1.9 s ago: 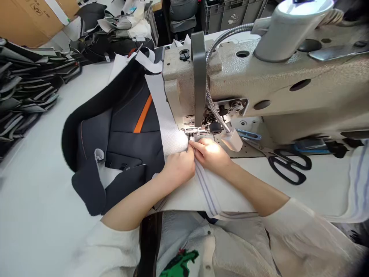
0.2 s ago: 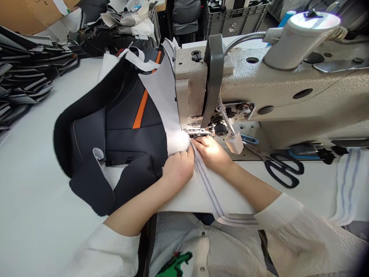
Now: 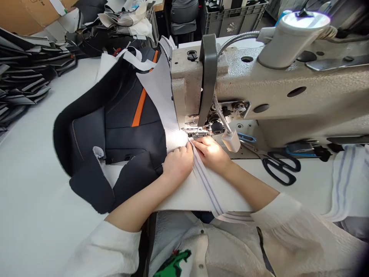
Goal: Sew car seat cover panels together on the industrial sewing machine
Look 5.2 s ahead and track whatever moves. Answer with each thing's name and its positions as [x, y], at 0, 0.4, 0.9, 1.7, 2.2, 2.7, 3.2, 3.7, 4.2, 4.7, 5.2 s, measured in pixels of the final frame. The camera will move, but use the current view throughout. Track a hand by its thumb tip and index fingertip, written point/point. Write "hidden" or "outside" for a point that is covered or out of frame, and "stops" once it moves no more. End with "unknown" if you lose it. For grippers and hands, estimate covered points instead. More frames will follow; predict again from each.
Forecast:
black seat cover with orange stripe: [121, 128] [120, 128] [123, 139] [119, 127] [120, 119] [116, 122] [115, 126] [101, 146] [96, 144] [96, 142] [114, 146]
white fabric strip with blue stripes: [210, 191] [211, 197] [211, 200] [221, 194] [227, 192] [236, 201] [235, 193] [219, 194] [218, 187] [217, 189] [268, 202]
black-handled scissors: [272, 162] [272, 162] [272, 162] [272, 162] [272, 162] [271, 167] [248, 175] [219, 177] [193, 186] [205, 184] [271, 166]
left hand: [187, 154]/[189, 143] [165, 174]/[178, 159] [190, 180]/[190, 164] [184, 158]/[187, 148] [184, 145]/[186, 143] [184, 147]/[184, 147] [179, 148]/[181, 149] [175, 170]/[175, 170] [174, 164]/[171, 165] [178, 170]/[174, 172] [127, 140]/[126, 126]
right hand: [194, 148]/[189, 143] [199, 148]/[189, 143] [197, 152]/[190, 148] [196, 151]/[188, 147] [200, 148]/[190, 143] [282, 176]/[275, 162] [252, 184]/[245, 165] [222, 181]/[218, 165] [196, 185]/[191, 171] [209, 182]/[201, 175] [270, 165]/[269, 151]

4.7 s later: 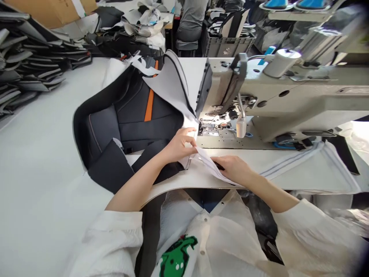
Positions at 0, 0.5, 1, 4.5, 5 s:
black seat cover with orange stripe: [134, 123] [142, 130] [137, 141] hidden hidden
white fabric strip with blue stripes: [222, 175] [264, 182] [264, 182] hidden hidden
black-handled scissors: [218, 165] [266, 152] [279, 150] hidden hidden
left hand: [198, 152]/[195, 154] [154, 126]/[154, 115] [91, 135]/[80, 138] unknown
right hand: [219, 166]/[211, 162] [264, 153]/[263, 143] [202, 159]/[191, 149] unknown

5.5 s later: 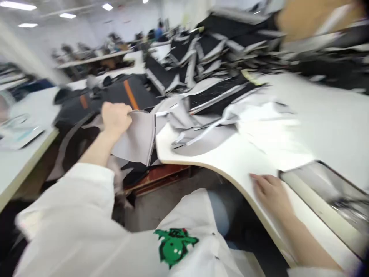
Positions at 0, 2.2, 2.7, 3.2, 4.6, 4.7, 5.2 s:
black and gray fabric panel: [134, 142] [282, 156] [242, 169] [276, 209] [289, 200] [286, 200] [268, 223]
gray seat cover with black quilted center: [213, 115] hidden [200, 125] [212, 153] [207, 144] [206, 143] [211, 141]
right hand: [257, 184]/[251, 178] [272, 192]/[253, 172] [247, 191]/[238, 170] [259, 204]/[252, 187] [281, 208]/[277, 182] [273, 206]/[266, 184] [260, 222]/[256, 215]

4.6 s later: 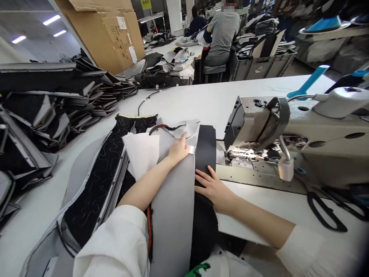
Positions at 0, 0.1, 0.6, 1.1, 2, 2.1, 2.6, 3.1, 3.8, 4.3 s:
black and gray fabric panel: [205, 189] [204, 191] [215, 226] [221, 235] [225, 236] [224, 235] [225, 235] [228, 229] [229, 230] [229, 212]
gray seat cover with black quilted center: [135, 189] [134, 188] [145, 192] [152, 191] [165, 189] [165, 189] [167, 189] [166, 191] [165, 200] [168, 196]
left hand: [186, 146]/[186, 133] [186, 144]/[187, 134] [212, 165]/[215, 153] [218, 168]/[219, 157] [227, 175]/[227, 166] [227, 174]/[227, 166] [228, 173]/[228, 165] [229, 171]/[229, 163] [223, 206]/[227, 179] [229, 186]/[229, 165]
right hand: [207, 200]/[190, 185] [205, 206]/[188, 196] [212, 237]/[206, 233] [219, 231]/[212, 227] [218, 242]/[211, 229] [218, 242]/[211, 229] [222, 239]/[214, 228] [224, 238]/[217, 228] [224, 264]/[216, 252] [223, 245]/[219, 246]

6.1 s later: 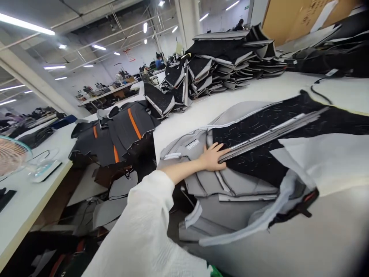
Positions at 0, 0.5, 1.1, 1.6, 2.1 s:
black and gray fabric panel: hidden [275, 276] outside outside outside
gray seat cover with black quilted center: [259, 177] [263, 174] [264, 188] [274, 196] [284, 197]
left hand: [226, 165]/[230, 149] [313, 204]/[327, 199] [299, 252]/[343, 246] outside outside

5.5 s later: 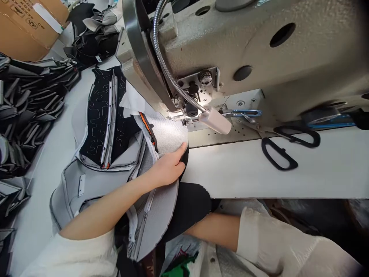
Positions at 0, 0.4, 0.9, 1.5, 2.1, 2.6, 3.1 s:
black and gray fabric panel: [189, 204] [193, 183] [180, 178] [174, 168] [175, 172] [176, 164] [174, 211]
gray seat cover with black quilted center: [127, 165] [129, 153] [125, 154] [121, 156] [125, 155] [124, 156] [127, 152]
left hand: [179, 163]/[184, 142] [181, 145]/[185, 127] [174, 160]/[186, 141] [166, 166]/[175, 143] [172, 166]/[182, 147] [165, 164]/[178, 145] [179, 152]/[185, 136]

